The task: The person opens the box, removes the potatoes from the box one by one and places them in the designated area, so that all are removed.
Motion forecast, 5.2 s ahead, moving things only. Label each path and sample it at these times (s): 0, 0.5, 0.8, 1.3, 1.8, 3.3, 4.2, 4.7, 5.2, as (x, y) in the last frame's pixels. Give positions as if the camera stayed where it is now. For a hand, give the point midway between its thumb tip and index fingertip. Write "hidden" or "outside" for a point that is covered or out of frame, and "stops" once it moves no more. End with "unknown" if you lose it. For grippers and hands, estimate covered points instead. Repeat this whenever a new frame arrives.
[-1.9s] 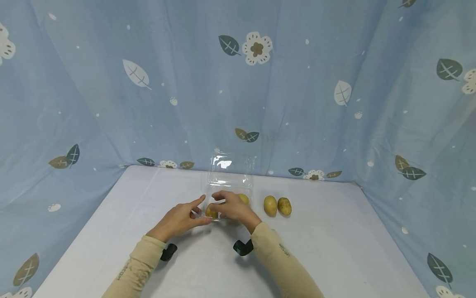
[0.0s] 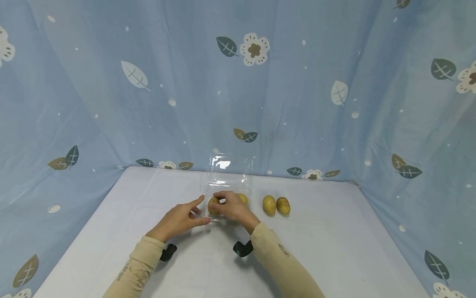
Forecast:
small yellow-brown potato: (213, 205) (216, 199) (226, 192) (252, 185) (271, 185) (296, 196) (294, 207) stops
right hand: (208, 202) (211, 195) (221, 189) (248, 183) (270, 181) (295, 192) (296, 203) (295, 205) (297, 201)

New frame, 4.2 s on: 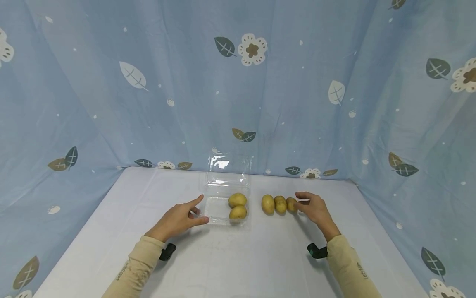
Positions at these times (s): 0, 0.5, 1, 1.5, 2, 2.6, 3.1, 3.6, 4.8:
right hand: (294, 201) (293, 204) (296, 200) (297, 189) (283, 188) (261, 198) (251, 199) (240, 204) (228, 214)

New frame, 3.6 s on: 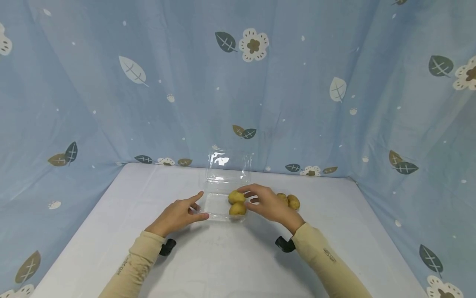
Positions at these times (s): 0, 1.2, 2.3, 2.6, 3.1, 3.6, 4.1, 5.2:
oblong yellow potato: (237, 210) (233, 211) (222, 210) (220, 210) (219, 210) (222, 202) (230, 198) (250, 192)
right hand: (240, 201) (228, 211) (214, 209) (211, 209) (211, 210) (215, 203) (222, 198) (245, 194)

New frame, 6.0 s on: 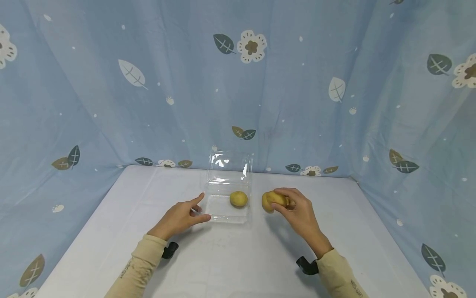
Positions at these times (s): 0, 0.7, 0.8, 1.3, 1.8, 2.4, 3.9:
oblong yellow potato: (276, 199) (303, 196) (305, 195) (307, 195) (307, 198) (307, 201) (308, 202)
right hand: (273, 201) (301, 195) (303, 194) (306, 192) (307, 195) (306, 198) (311, 196)

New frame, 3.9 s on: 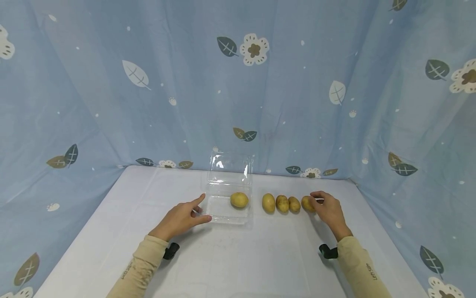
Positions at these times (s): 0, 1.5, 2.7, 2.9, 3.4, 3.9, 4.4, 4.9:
right hand: (311, 198) (307, 185) (264, 188) (259, 189) (244, 190) (234, 191) (231, 197) (230, 205)

